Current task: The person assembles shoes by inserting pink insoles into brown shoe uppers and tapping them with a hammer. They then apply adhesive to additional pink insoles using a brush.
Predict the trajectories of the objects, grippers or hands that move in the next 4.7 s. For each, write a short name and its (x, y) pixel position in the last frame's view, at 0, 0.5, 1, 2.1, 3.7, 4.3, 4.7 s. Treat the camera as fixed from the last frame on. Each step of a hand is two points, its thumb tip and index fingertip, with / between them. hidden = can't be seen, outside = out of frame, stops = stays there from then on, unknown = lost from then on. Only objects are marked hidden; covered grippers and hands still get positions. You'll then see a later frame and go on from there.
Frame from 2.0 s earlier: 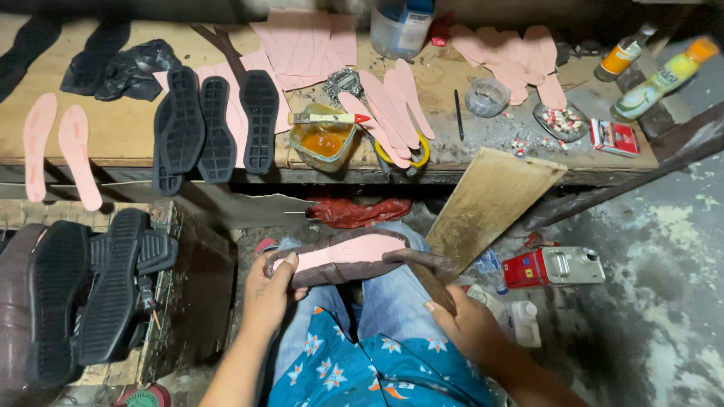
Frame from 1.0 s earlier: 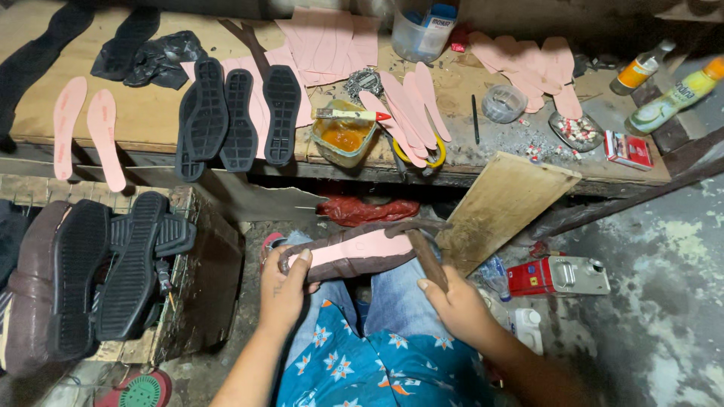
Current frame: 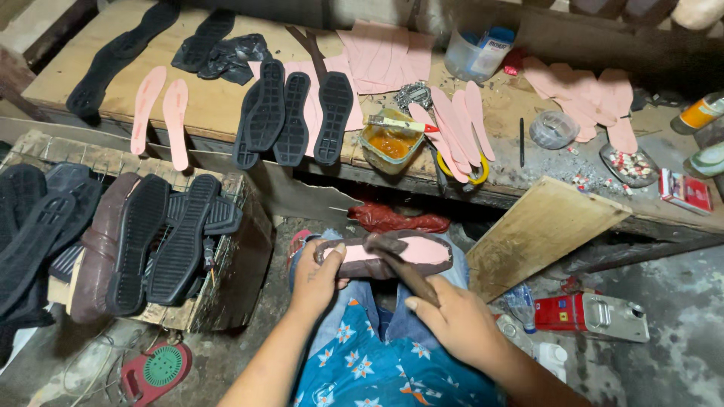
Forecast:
wooden-handled hammer: (404, 269) (377, 279) (365, 270) (485, 141) (484, 155) stops
brown shoe on wooden last: (385, 256) (387, 257) (388, 255) (390, 265) outside outside outside
brown shoe on wooden last: hidden hidden hidden hidden outside outside (322, 43)
left hand: (341, 247)/(336, 245) (349, 271)/(334, 243) (348, 264)/(336, 240) (357, 299)/(335, 251) (327, 243)/(314, 248) (332, 241)/(321, 245) (336, 235)/(324, 234)
right hand: (409, 305)/(425, 295) (381, 310)/(398, 304) (371, 307)/(393, 303) (484, 175)/(508, 151) outside outside unknown

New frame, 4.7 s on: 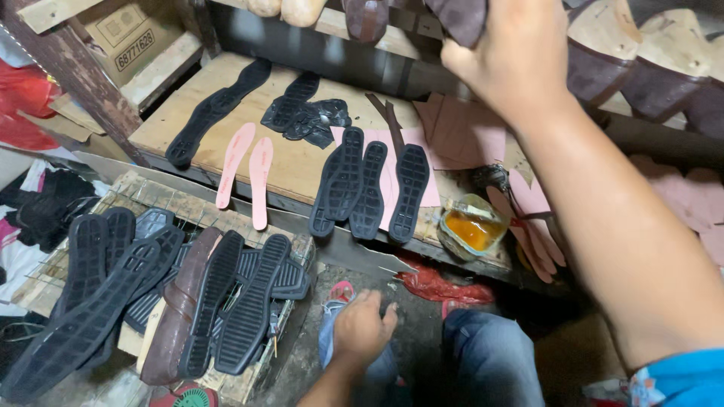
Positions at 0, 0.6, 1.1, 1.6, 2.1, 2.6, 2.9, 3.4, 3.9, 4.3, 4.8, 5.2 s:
brown shoe on wooden last: (417, 130) (433, 298) (458, 356) (435, 359) (432, 356) (438, 359) (440, 354) (438, 355) (438, 351) (435, 353) stops
pink insole: (260, 181) (260, 181) (260, 181) (261, 178) (416, 258) (482, 339) (459, 359) (460, 365) (456, 361) (449, 362) stops
left hand: (392, 307)/(378, 303) (439, 362)/(421, 304) (433, 361)/(429, 315) (267, 216)/(254, 213) (343, 285)/(351, 284) (395, 366)/(390, 326) (400, 385)/(391, 331) (396, 376)/(390, 331) (389, 365)/(387, 328) stops

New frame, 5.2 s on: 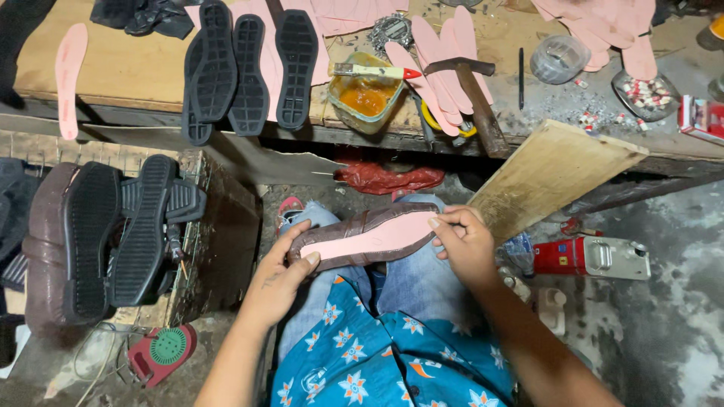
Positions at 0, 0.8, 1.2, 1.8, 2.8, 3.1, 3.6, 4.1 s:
wooden-handled hammer: (477, 99) (477, 99) (477, 99) (477, 99) (477, 88) (472, 167) (409, 254) (421, 245)
brown shoe on wooden last: (364, 236) (384, 241) (382, 240) (385, 240) (364, 233) (363, 232) (366, 230) (361, 232)
pink insole: (371, 240) (391, 250) (388, 250) (389, 249) (370, 237) (370, 232) (368, 228) (361, 230)
left hand: (318, 260)/(313, 226) (366, 267)/(348, 231) (362, 267)/(347, 234) (364, 266)/(348, 232) (331, 242)/(290, 226) (330, 234)/(315, 229) (333, 228)/(319, 228) (327, 225)/(316, 224)
right hand: (435, 224)/(437, 220) (440, 233)/(431, 209) (429, 234)/(427, 212) (413, 255)/(419, 206) (482, 127)/(495, 105) (467, 210)/(464, 188) (416, 282)/(431, 267) (412, 273)/(419, 261)

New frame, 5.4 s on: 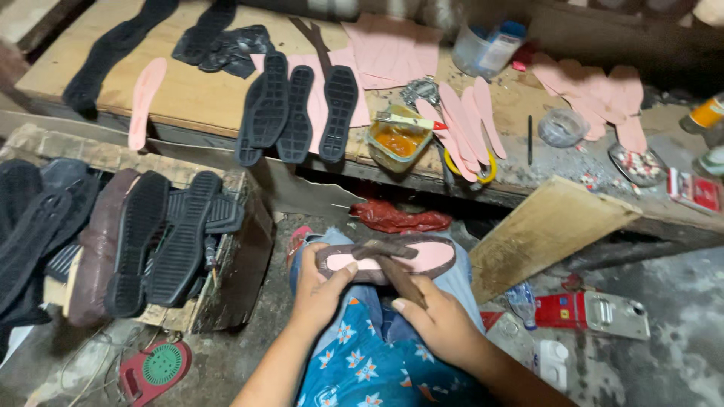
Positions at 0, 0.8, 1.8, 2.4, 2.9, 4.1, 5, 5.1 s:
wooden-handled hammer: (397, 274) (463, 287) (399, 282) (469, 262) (478, 270) (492, 155) stops
brown shoe on wooden last: (385, 258) (380, 257) (386, 257) (385, 259) (384, 260) (340, 171) outside outside
left hand: (352, 268)/(330, 246) (345, 261)/(325, 244) (338, 257)/(330, 244) (337, 256)/(329, 243) (334, 258)/(328, 244) (306, 225)/(303, 194) outside outside
right hand: (402, 301)/(406, 285) (454, 314)/(463, 305) (396, 301)/(409, 283) (461, 290)/(468, 292) (469, 291)/(476, 293) (461, 240)/(467, 228) (443, 257)/(447, 250) (444, 258)/(448, 249)

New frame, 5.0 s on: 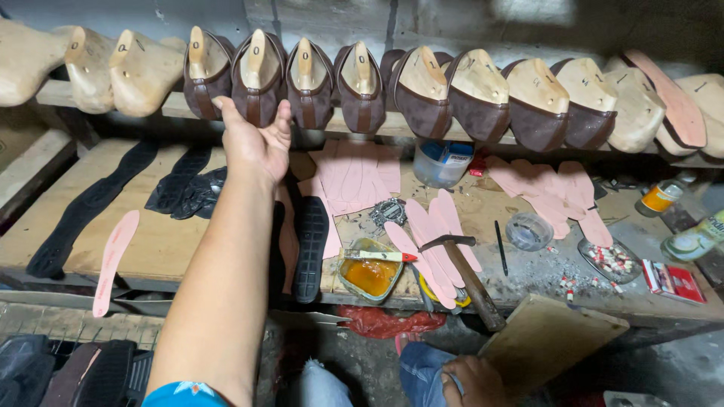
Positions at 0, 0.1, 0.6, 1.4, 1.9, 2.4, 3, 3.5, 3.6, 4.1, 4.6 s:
brown shoe on wooden last: (207, 74) (207, 74) (209, 67) (259, 236) outside outside outside outside outside outside (381, 404)
pink insole: (114, 260) (114, 260) (114, 260) (114, 260) (114, 260) (114, 260) (123, 247) outside outside (412, 401) outside
left hand: (211, 90)/(257, 96) (209, 87)/(268, 105) (224, 83)/(173, 70) (178, 291)/(220, 266) outside (211, 344)/(203, 343) (103, 288)/(106, 295) outside/(313, 406) outside outside/(325, 390) outside/(325, 391)
right hand: (440, 374)/(443, 365) (441, 376)/(443, 365) (438, 377)/(440, 365) (423, 374)/(425, 353) (442, 383)/(435, 361) (440, 394)/(439, 365) (441, 382)/(438, 353) outside/(443, 367) outside/(439, 388) (461, 392)/(461, 371) (445, 391)/(445, 371)

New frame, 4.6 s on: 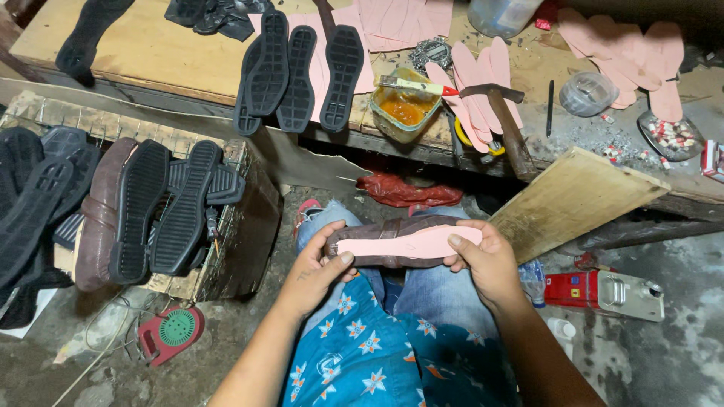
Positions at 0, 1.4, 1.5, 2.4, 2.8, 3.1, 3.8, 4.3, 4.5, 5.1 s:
wooden-handled hammer: (506, 122) (506, 122) (506, 122) (506, 122) (502, 120) (525, 133) (430, 259) (453, 247) (492, 252) (498, 265)
pink insole: (409, 243) (399, 245) (398, 242) (375, 250) (398, 235) (400, 233) (400, 234) (389, 234) (397, 232) (397, 231)
left hand: (349, 257)/(344, 224) (336, 249)/(339, 227) (336, 247)/(339, 227) (372, 250)/(333, 228) (362, 232)/(340, 219) (365, 229)/(345, 219) (363, 228)/(346, 218) (362, 225)/(348, 217) (358, 225)/(344, 217) (357, 222)/(342, 215)
right hand: (454, 239)/(457, 225) (459, 237)/(465, 239) (458, 236)/(467, 235) (388, 257)/(403, 211) (499, 161)/(523, 131) (507, 189)/(521, 166) (437, 290)/(442, 254) (455, 281)/(464, 245) (486, 279)/(504, 244) (493, 288)/(512, 258)

